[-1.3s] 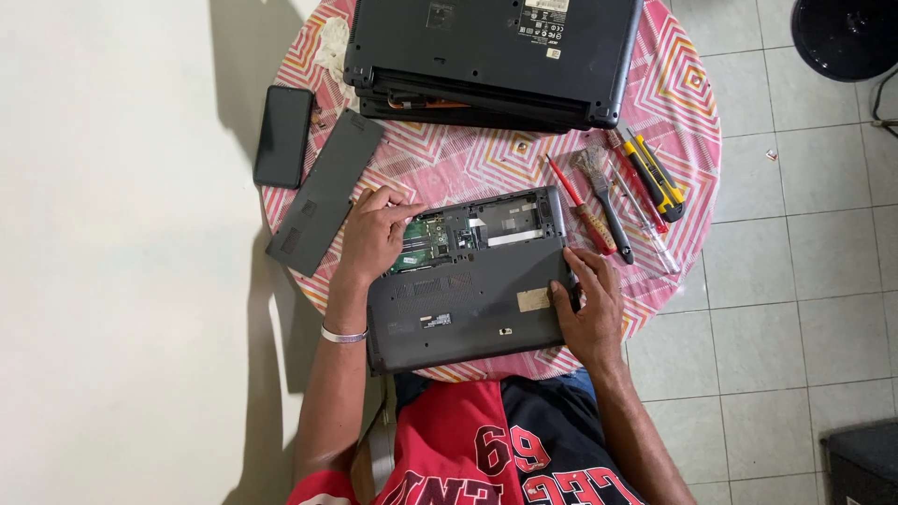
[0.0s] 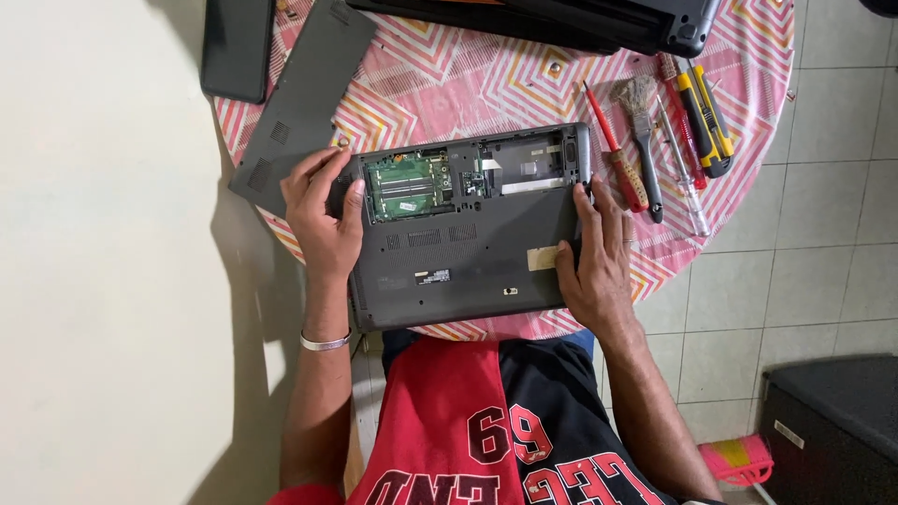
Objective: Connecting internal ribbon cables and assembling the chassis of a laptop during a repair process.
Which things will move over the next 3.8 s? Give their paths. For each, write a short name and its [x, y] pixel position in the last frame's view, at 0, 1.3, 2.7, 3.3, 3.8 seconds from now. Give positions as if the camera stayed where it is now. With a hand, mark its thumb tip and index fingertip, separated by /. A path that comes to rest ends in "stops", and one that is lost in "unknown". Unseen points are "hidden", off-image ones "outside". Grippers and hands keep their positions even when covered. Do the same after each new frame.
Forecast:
dark gray laptop with exposed circuit board: [470, 229] [460, 230] [466, 212] [474, 216] [491, 206]
left hand: [359, 178]/[350, 154] [342, 252]/[331, 231] [359, 267]/[335, 244] [393, 295]/[344, 244] [378, 291]/[337, 240]
right hand: [564, 244]/[574, 188] [552, 186]/[572, 139] [571, 201]/[602, 167] [586, 257]/[603, 217] [585, 291]/[605, 250]

